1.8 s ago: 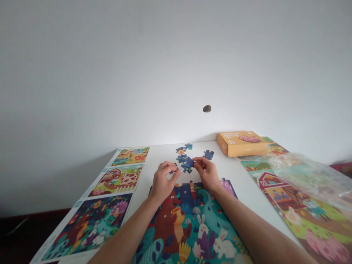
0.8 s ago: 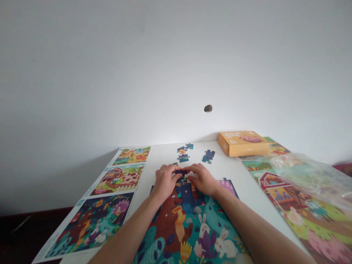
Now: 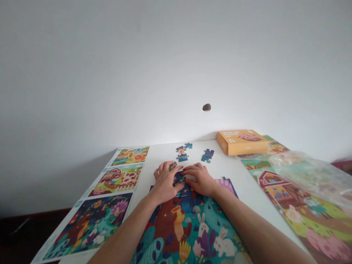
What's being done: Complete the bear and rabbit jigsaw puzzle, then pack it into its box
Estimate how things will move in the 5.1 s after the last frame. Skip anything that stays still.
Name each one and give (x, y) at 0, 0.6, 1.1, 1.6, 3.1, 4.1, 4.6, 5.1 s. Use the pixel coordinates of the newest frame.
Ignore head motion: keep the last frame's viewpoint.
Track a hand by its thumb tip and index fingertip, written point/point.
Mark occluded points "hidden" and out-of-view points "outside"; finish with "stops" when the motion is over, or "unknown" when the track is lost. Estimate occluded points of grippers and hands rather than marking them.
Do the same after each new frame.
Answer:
blue puzzle piece with green tip: (179, 177) (185, 170) (197, 162) (211, 157) stops
blue puzzle piece with yellow streak: (173, 166) (173, 166) (170, 166) (166, 165) (153, 163) stops
purple and blue puzzle piece: (206, 158) (206, 158) (206, 158) (204, 158) (185, 162) (200, 158) stops
left hand: (180, 184)/(183, 168) (180, 184)/(181, 162) (173, 173)/(171, 167) (184, 178)/(184, 162) (180, 173)/(182, 167) (168, 171)/(175, 165) (158, 165)/(161, 161) (172, 171)/(179, 170)
right hand: (187, 180)/(180, 174) (190, 170)/(185, 167) (200, 164)/(199, 160) (194, 170)/(194, 158) (185, 184)/(179, 174) (193, 177)/(183, 168) (200, 169)/(192, 164) (184, 167)/(180, 154)

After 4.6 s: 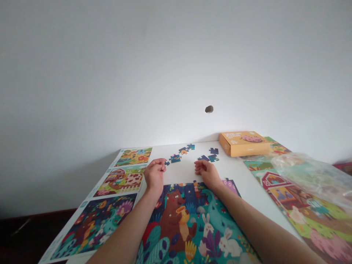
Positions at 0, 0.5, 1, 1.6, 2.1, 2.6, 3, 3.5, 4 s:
puzzle piece with orange circle: (184, 151) (183, 152) (182, 160) (189, 170) (188, 171) (183, 178) stops
left hand: (162, 165)/(165, 162) (176, 171)/(182, 171) (175, 171)/(179, 169) (179, 173)/(183, 168) (181, 174)/(181, 171) (180, 171)/(181, 173) (179, 172)/(181, 175) (179, 172)/(180, 172) (173, 174)/(180, 167)
right hand: (203, 170)/(195, 165) (187, 168)/(183, 154) (190, 173)/(183, 156) (187, 173)/(193, 167) (186, 169)/(190, 165) (181, 176)/(185, 175) (183, 178)/(184, 173) (182, 178)/(183, 172) (183, 180)/(183, 167)

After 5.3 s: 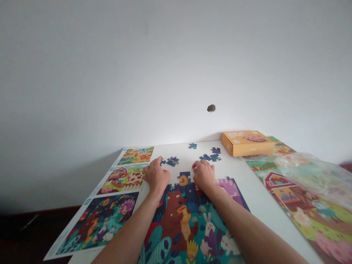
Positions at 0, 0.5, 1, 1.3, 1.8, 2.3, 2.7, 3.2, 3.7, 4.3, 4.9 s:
blue puzzle piece with yellow streak: (162, 161) (169, 165) (174, 166) (182, 165) (179, 172) (179, 171) (176, 172) (174, 175) (172, 170) (184, 168) (192, 176)
navy and teal puzzle piece: (173, 161) (173, 161) (173, 161) (173, 161) (173, 161) (173, 161) (173, 161) (173, 161) (187, 162) (192, 162) (192, 162)
left hand: (162, 171)/(163, 158) (169, 168)/(164, 159) (172, 167)/(172, 158) (178, 165)/(180, 163) (174, 165)/(175, 168) (175, 165)/(176, 168) (171, 166)/(171, 170) (170, 168)/(171, 173) (167, 167)/(167, 165) (177, 165)/(180, 163) (185, 180)/(188, 174)
right hand: (196, 169)/(194, 168) (196, 169)/(194, 168) (193, 168)/(191, 166) (187, 167)/(184, 161) (184, 171)/(182, 167) (184, 171)/(182, 167) (188, 168)/(184, 167) (189, 167)/(186, 167) (191, 168)/(187, 162) (189, 166)/(186, 163) (196, 170)/(195, 172)

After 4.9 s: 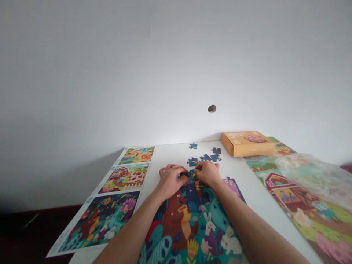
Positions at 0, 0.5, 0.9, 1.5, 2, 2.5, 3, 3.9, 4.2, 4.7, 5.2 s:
blue puzzle piece with yellow streak: (192, 176) (192, 175) (192, 176) (192, 174) (192, 168) (186, 167) (186, 166) (187, 169) (187, 168) stops
navy and teal puzzle piece: (193, 162) (193, 162) (193, 162) (193, 162) (193, 162) (194, 165) (196, 168) (199, 174) (199, 174) (195, 173) (195, 173)
left hand: (186, 180)/(189, 174) (187, 181)/(189, 178) (187, 181)/(189, 178) (186, 180)/(188, 175) (188, 180)/(189, 172) (180, 169)/(180, 171) (179, 168)/(179, 171) (180, 169)/(180, 172) (180, 169)/(180, 172) (180, 168)/(179, 171) (180, 166)/(178, 169)
right hand: (197, 170)/(196, 172) (196, 171)/(196, 171) (196, 174)/(199, 167) (192, 178)/(196, 169) (190, 170)/(193, 167) (194, 169)/(193, 162) (199, 163)/(195, 161) (202, 169)/(197, 169) (202, 168)/(197, 168) (195, 166)/(191, 164) (195, 162)/(192, 161)

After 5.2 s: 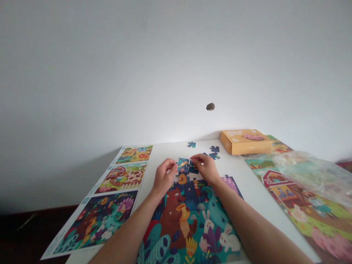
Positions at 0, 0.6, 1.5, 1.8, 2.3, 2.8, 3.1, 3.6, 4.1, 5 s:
blue puzzle piece with yellow streak: (184, 165) (182, 166) (191, 174) (192, 174) (190, 174) (189, 174) (190, 175) (192, 175) (202, 164) (203, 165)
left hand: (178, 165)/(176, 167) (183, 168)/(181, 172) (180, 171)/(186, 171) (180, 174)/(187, 175) stops
right hand: (194, 160)/(191, 160) (190, 164)/(187, 163) (199, 168)/(196, 167) (198, 168)/(195, 169) (194, 172)/(195, 171) (192, 173)/(195, 171) (190, 172)/(196, 172) (186, 180)/(194, 173) (205, 166)/(199, 161) (206, 166)/(202, 159)

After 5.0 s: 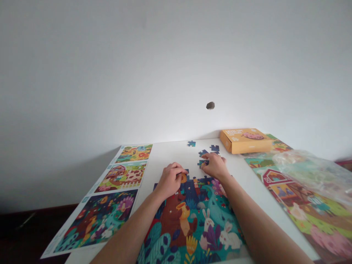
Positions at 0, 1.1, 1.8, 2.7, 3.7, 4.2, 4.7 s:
blue puzzle piece with yellow streak: (203, 164) (222, 162) stops
purple and blue puzzle piece: (203, 153) (203, 153) (203, 153) (199, 154) (193, 156) (194, 155) hidden
left hand: (179, 174)/(188, 174) (180, 174)/(188, 175) (177, 173)/(187, 169) (176, 170)/(185, 166) (191, 183)/(193, 177) (191, 183)/(193, 177) (190, 184)/(193, 172)
right hand: (206, 165)/(202, 158) (198, 171)/(195, 167) (202, 159)/(203, 154) (205, 166)/(199, 158) (197, 167)/(192, 160) (199, 164)/(197, 160) (195, 156)/(196, 154)

